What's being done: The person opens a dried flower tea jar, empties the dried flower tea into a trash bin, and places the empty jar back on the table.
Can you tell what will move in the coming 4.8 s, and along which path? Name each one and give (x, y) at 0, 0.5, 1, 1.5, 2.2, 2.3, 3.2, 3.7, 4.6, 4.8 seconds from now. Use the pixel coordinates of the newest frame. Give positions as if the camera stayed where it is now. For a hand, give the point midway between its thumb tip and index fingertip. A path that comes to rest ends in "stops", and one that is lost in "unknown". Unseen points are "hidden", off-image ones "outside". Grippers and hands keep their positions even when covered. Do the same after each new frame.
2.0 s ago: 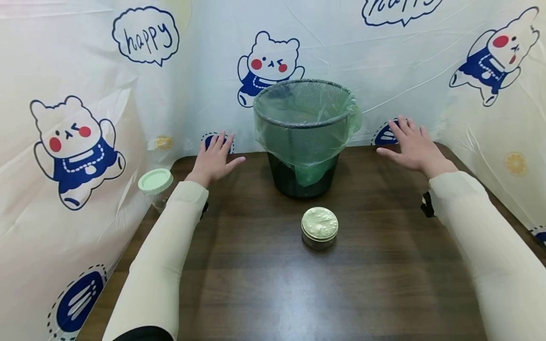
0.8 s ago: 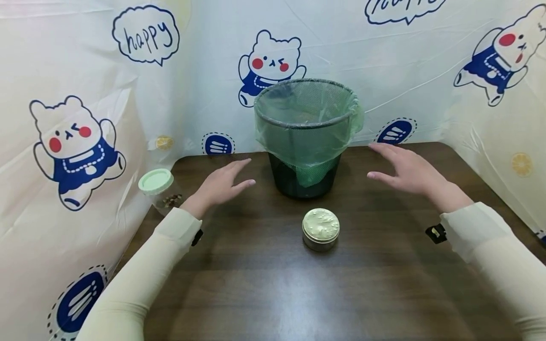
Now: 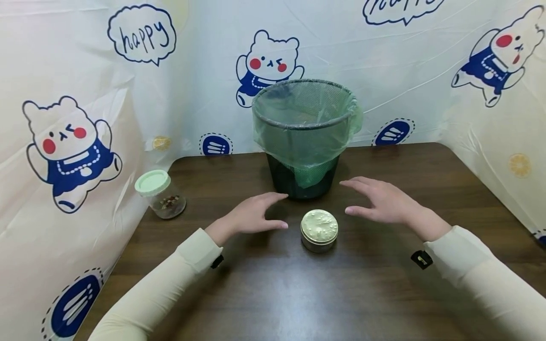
clear round plastic jar: (318, 243) (318, 243) (318, 243) (315, 242) (306, 237) stops
round gold metal lid: (319, 225) (319, 225) (319, 225) (315, 223) (306, 219) stops
left hand: (280, 210) (295, 228) (303, 234) (301, 231) (294, 226) stops
right hand: (336, 197) (324, 217) (318, 227) (311, 225) (301, 222) (300, 222) stops

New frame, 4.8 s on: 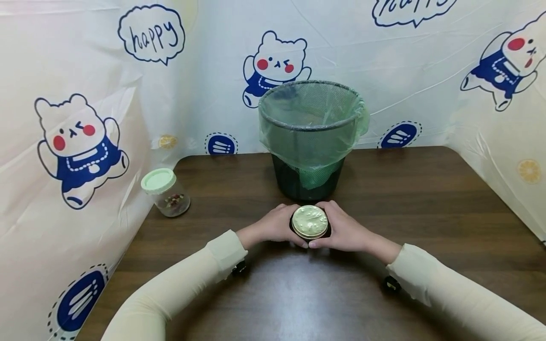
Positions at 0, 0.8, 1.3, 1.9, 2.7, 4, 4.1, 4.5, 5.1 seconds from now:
clear round plastic jar: (310, 239) (310, 240) (311, 237) (312, 233) (310, 225) (310, 224) (310, 224) (310, 225) (313, 229)
round gold metal lid: (310, 221) (310, 222) (312, 218) (313, 214) (312, 205) (312, 202) (312, 203) (313, 204) (316, 208)
left hand: (299, 231) (299, 232) (301, 228) (303, 223) (301, 214) (301, 211) (301, 210) (301, 213) (304, 216)
right hand: (303, 227) (303, 225) (306, 221) (307, 217) (310, 208) (310, 206) (309, 207) (306, 207) (310, 206)

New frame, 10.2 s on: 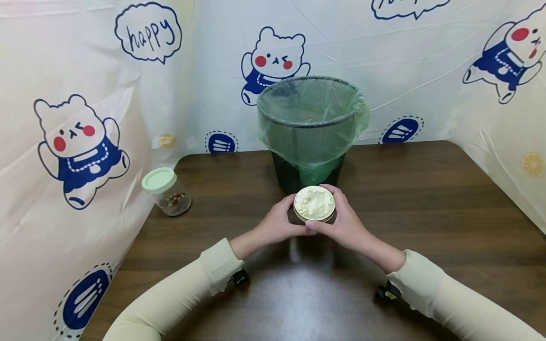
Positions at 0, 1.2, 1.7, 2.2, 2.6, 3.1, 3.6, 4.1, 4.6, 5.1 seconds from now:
clear round plastic jar: (311, 224) (307, 213) (305, 210) (304, 209) (304, 210) (303, 209) (303, 208) (301, 208) (300, 206) (292, 196)
round gold metal lid: (314, 203) (332, 194) (343, 191) (346, 199) (347, 206) (344, 212) (345, 216) stops
dried flower tea buds: hidden (307, 210) (306, 208) (305, 207) (305, 208) (304, 207) (304, 207) (302, 207) (301, 204) (294, 195)
left hand: (303, 213) (300, 214) (295, 213) (294, 212) (293, 212) (293, 212) (293, 212) (291, 211) (290, 209) (282, 200)
right hand: (306, 204) (324, 195) (336, 193) (339, 199) (339, 206) (338, 212) (340, 218) (339, 220) (339, 219) (347, 187)

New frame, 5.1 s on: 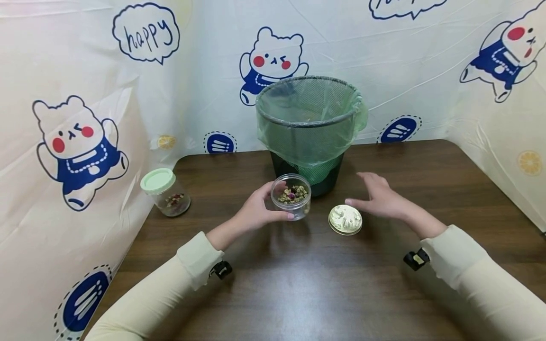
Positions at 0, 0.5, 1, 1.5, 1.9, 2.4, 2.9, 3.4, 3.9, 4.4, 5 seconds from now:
clear round plastic jar: (291, 196) (274, 179) (254, 158) (243, 146) (236, 134) (230, 115) (231, 89) (245, 72) (263, 67) (276, 72) (281, 77)
dried flower tea buds: (293, 194) (277, 176) (257, 156) (247, 145) (240, 135) (235, 116) (235, 92) (246, 77) (262, 74) (272, 81) (274, 86)
left hand: (281, 199) (265, 181) (244, 160) (235, 148) (227, 136) (221, 117) (224, 92) (238, 77) (254, 71) (264, 72) (268, 76)
right hand: (346, 186) (367, 126) (366, 90) (353, 82) stops

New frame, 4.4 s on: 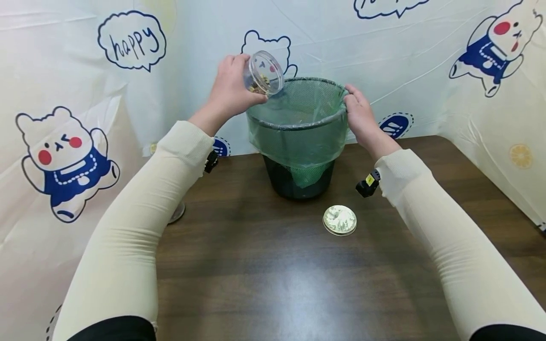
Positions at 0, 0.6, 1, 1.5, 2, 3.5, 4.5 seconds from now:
clear round plastic jar: (263, 75) (269, 80) (272, 84) (276, 88) stops
dried flower tea buds: (259, 84) (262, 89) (266, 93) (270, 97) (272, 100) (275, 103) (277, 109)
left hand: (250, 76) (255, 79) (259, 82) (262, 85) (262, 84) (262, 80) (261, 79)

